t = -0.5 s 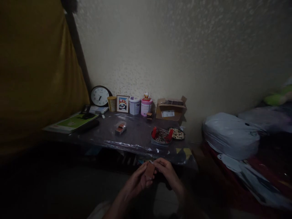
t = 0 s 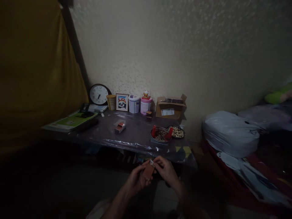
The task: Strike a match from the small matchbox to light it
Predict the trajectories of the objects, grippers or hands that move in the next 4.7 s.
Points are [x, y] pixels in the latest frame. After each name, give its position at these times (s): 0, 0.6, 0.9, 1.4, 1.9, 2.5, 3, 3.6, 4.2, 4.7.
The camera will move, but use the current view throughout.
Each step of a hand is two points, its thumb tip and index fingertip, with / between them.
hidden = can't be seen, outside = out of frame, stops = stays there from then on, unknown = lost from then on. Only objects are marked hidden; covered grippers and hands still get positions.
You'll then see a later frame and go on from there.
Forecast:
wooden matchstick: hidden [152, 166] [155, 161] [157, 160] [158, 159] [156, 157] [156, 157] [155, 157] stops
left hand: [146, 166]/[151, 161] [147, 169]/[152, 163] [146, 167]/[151, 162] [145, 167]/[149, 159] [144, 167]/[149, 158] [144, 167]/[149, 158] [143, 165]/[148, 156] [143, 164]/[147, 156] [143, 163]/[146, 156] [142, 162]/[147, 159]
right hand: [154, 162]/[153, 164] [155, 167]/[153, 170] [158, 163]/[156, 163] [158, 161]/[158, 162] [157, 160]/[159, 162] [157, 159]/[158, 158] [157, 159]/[158, 159] [159, 159]/[157, 157] [156, 159]/[156, 157] [148, 170]/[148, 161]

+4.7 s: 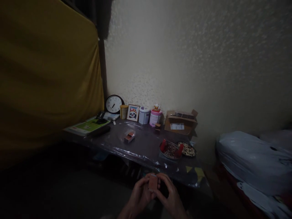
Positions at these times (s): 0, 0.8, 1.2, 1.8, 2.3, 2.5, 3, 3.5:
small brown matchbox: [153, 183] [154, 182] [156, 182] [158, 181] [156, 179] [156, 181] [153, 176] [133, 191]
wooden matchstick: [161, 175] [160, 177] [162, 178] [163, 176] [160, 177] [160, 178] [167, 171] [181, 155]
left hand: [150, 178]/[155, 176] [151, 178]/[153, 176] [154, 182]/[156, 178] [154, 181]/[155, 178] [153, 179]/[154, 179] [152, 180]/[153, 180] [153, 175]/[155, 174] [132, 188]/[135, 185]
right hand: [155, 189]/[156, 178] [164, 178]/[162, 176] [164, 178]/[163, 177] [167, 176]/[165, 175] [164, 180]/[161, 179] [164, 179]/[161, 179] [170, 175]/[166, 172] [187, 159]/[185, 160]

